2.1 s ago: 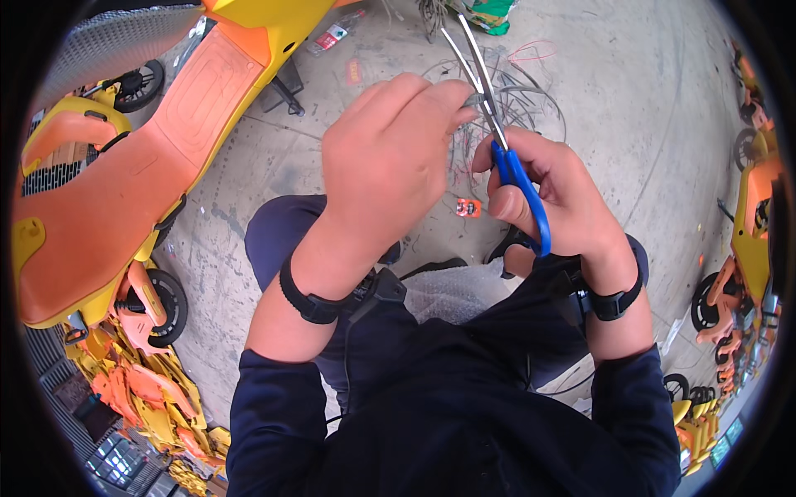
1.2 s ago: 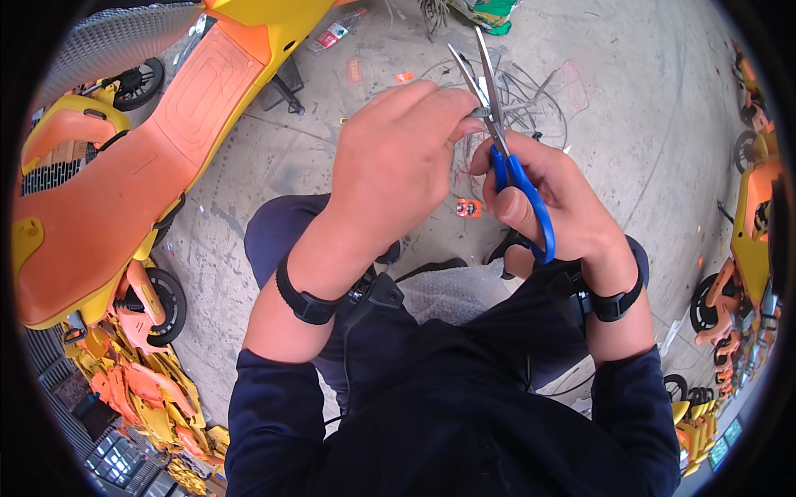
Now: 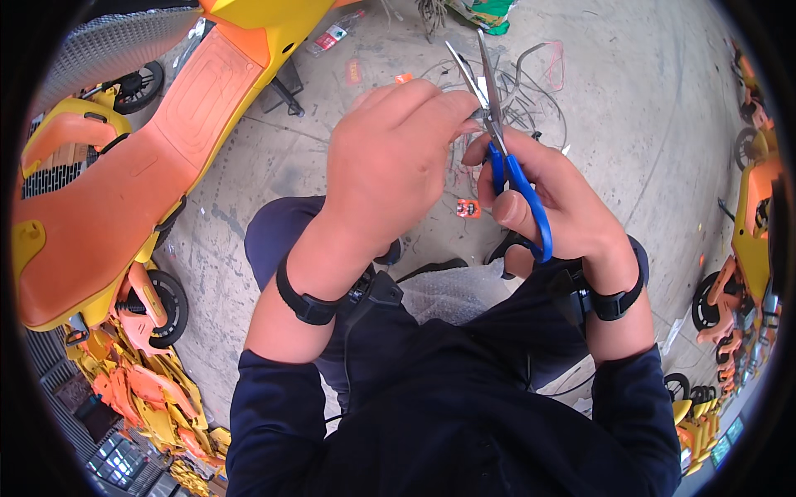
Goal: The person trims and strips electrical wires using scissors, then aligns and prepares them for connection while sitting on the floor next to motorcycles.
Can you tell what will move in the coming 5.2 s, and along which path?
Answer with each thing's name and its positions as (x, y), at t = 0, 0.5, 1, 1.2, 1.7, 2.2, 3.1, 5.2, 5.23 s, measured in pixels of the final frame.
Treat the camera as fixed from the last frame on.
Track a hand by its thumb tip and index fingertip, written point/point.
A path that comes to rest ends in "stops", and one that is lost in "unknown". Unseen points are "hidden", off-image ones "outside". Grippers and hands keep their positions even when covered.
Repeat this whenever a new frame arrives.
blue-handled scissors: (500, 144) (496, 144) (494, 139) (497, 143) (498, 146) (522, 158) (466, 194) hidden hidden
gray cable with red inner wire: (480, 114) (479, 114) (476, 108) (476, 110) (477, 110) (470, 80) (448, 156) (547, 181) (548, 184)
left hand: (452, 125)/(468, 104) (438, 125)/(465, 104) (458, 120)/(456, 113) (464, 120)/(461, 106) (457, 119)/(457, 105) (441, 104)/(439, 79) (370, 176)/(377, 140) (505, 182)/(535, 144) (506, 184)/(538, 148)
right hand: (486, 211)/(483, 164) (484, 207)/(483, 183) (469, 210)/(488, 160) (479, 214)/(483, 164) (474, 216)/(488, 182) (508, 262)/(482, 134) (461, 195)/(475, 188) (562, 198)/(539, 185) (565, 197)/(540, 188)

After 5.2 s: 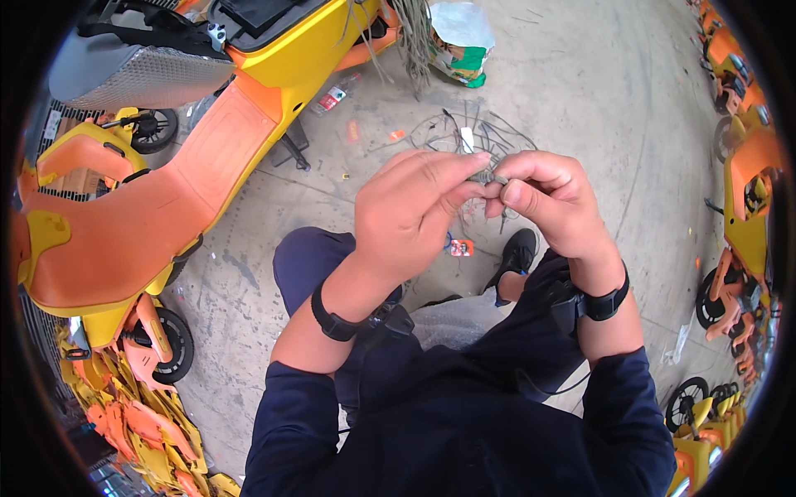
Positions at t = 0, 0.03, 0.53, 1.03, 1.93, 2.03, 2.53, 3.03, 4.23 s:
gray cable with red inner wire: (494, 178) (494, 179) (479, 201) (464, 203) (460, 205) (461, 224) (479, 287) (463, 275) (453, 416)
left hand: (466, 184)/(478, 152) (467, 186)/(480, 154) (466, 204)/(456, 186) (439, 177)/(432, 224) (445, 213)/(450, 200) (448, 229)/(449, 219) (463, 294)/(448, 289) (428, 278)/(414, 272) (392, 432)/(381, 430)
right hand: (506, 188)/(490, 183) (508, 186)/(491, 186) (494, 207)/(484, 217) (484, 207)/(475, 198) (469, 212)/(470, 216) (470, 227)/(474, 224) (493, 295)/(498, 276) (490, 278)/(498, 262) (502, 416)/(516, 403)

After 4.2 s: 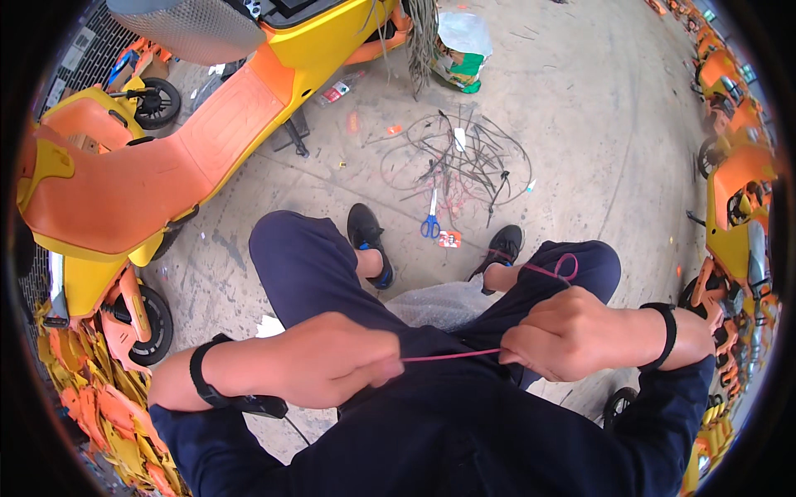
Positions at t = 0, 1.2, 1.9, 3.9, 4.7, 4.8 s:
gray cable with red inner wire: (458, 355) (446, 250) (426, 348) (443, 224) (453, 296) (454, 302)
left hand: (397, 372)/(383, 374) (419, 260)/(417, 256) (339, 357)/(328, 362) (320, 176)/(361, 171) (444, 308)/(433, 303) (443, 315)/(432, 311)
right hand: (506, 359)/(519, 344) (459, 271)/(459, 270) (497, 348)/(506, 335) (461, 237)/(462, 241) (467, 300)/(468, 295) (468, 304)/(471, 298)

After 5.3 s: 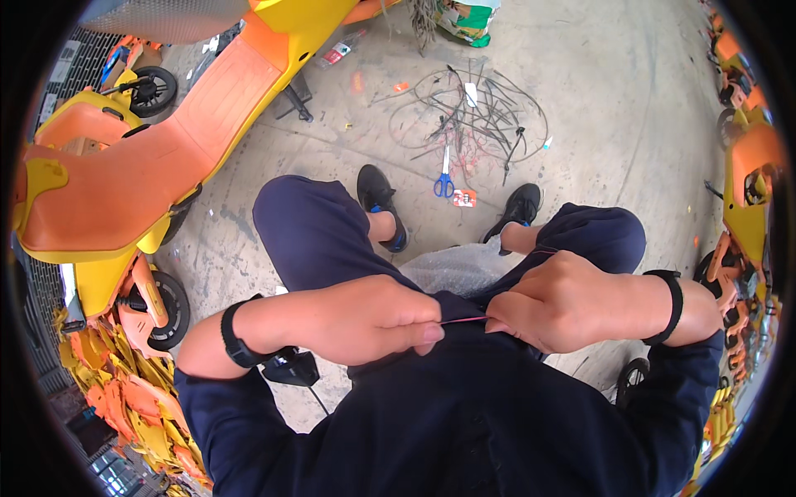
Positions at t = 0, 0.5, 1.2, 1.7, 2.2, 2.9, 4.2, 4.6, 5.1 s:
gray cable with red inner wire: (465, 319) (472, 328) (449, 141) (489, 83) (451, 89) (479, 108) (433, 155) (472, 267) (460, 290)
left hand: (441, 334)/(418, 349) (394, 345)/(374, 358) (329, 94)/(355, 89) (298, 96)/(328, 90) (235, 179)/(277, 186) (304, 154)/(305, 176) (406, 73)/(415, 87) (438, 263)/(416, 285) (405, 291)/(390, 312)
right hand: (501, 326)/(518, 313) (548, 327)/(568, 313) (536, 180)/(536, 187) (663, 122)/(658, 132) (669, 106)/(661, 116) (614, 84)/(610, 92) (451, 168)/(456, 171) (516, 256)/(515, 253) (522, 282)/(528, 277)

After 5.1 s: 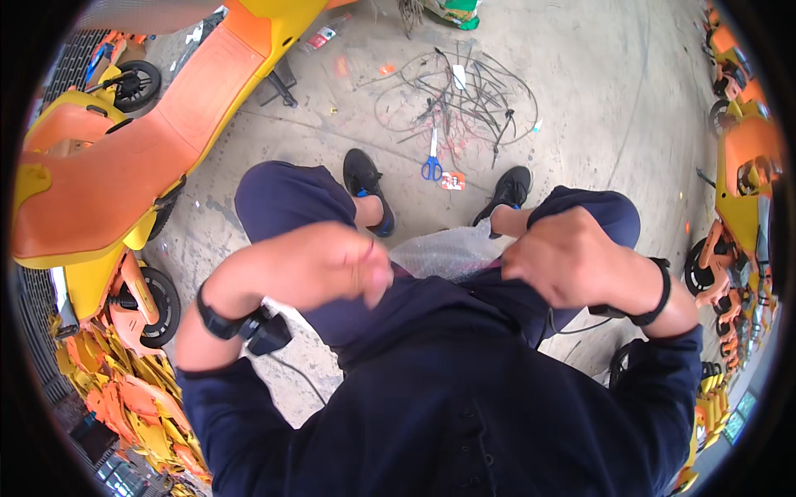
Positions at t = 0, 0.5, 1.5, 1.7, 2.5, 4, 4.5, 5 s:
gray cable with red inner wire: (448, 277) (441, 144) (435, 252) (421, 253) (428, 297) (427, 211) (462, 127) (476, 128)
left hand: (391, 280)/(376, 301) (410, 85)/(451, 74) (400, 263)/(389, 266) (383, 271)/(382, 273) (357, 309)/(352, 325) (421, 192)/(424, 190) (365, 153)/(368, 132) (296, 121)/(320, 139)
right hand: (512, 269)/(518, 263) (450, 172)/(438, 178) (472, 251)/(478, 248) (459, 254)/(464, 248) (502, 302)/(500, 294) (435, 226)/(432, 220) (537, 128)/(531, 126) (605, 119)/(600, 117)

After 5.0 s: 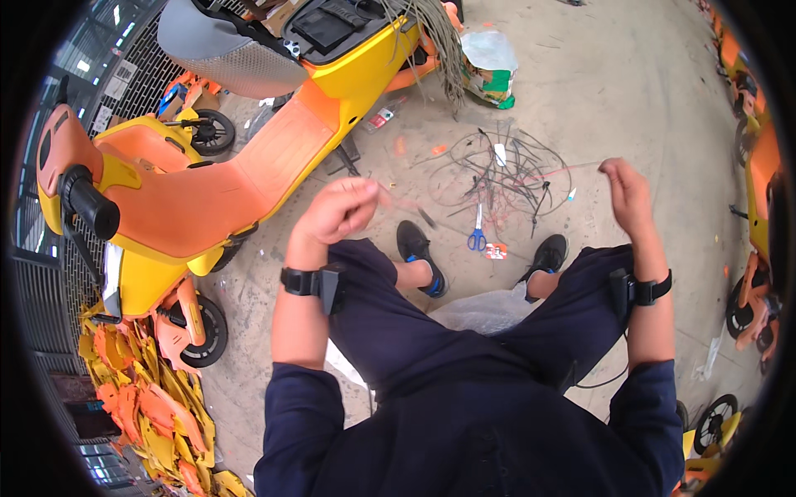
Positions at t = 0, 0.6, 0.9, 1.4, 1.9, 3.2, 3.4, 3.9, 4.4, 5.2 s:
gray cable with red inner wire: (498, 189) (518, 155) (525, 134) (515, 148) (508, 158) hidden hidden hidden outside (391, 247)
left hand: (364, 181)/(381, 196) (384, 203)/(385, 198) (370, 184)/(370, 188) (500, 210)/(509, 192) (495, 171)/(497, 175) unknown
right hand: (610, 168)/(606, 168) (695, 117)/(692, 110) (726, 115)/(719, 119) (492, 187)/(487, 191) (528, 144)/(528, 151) unknown

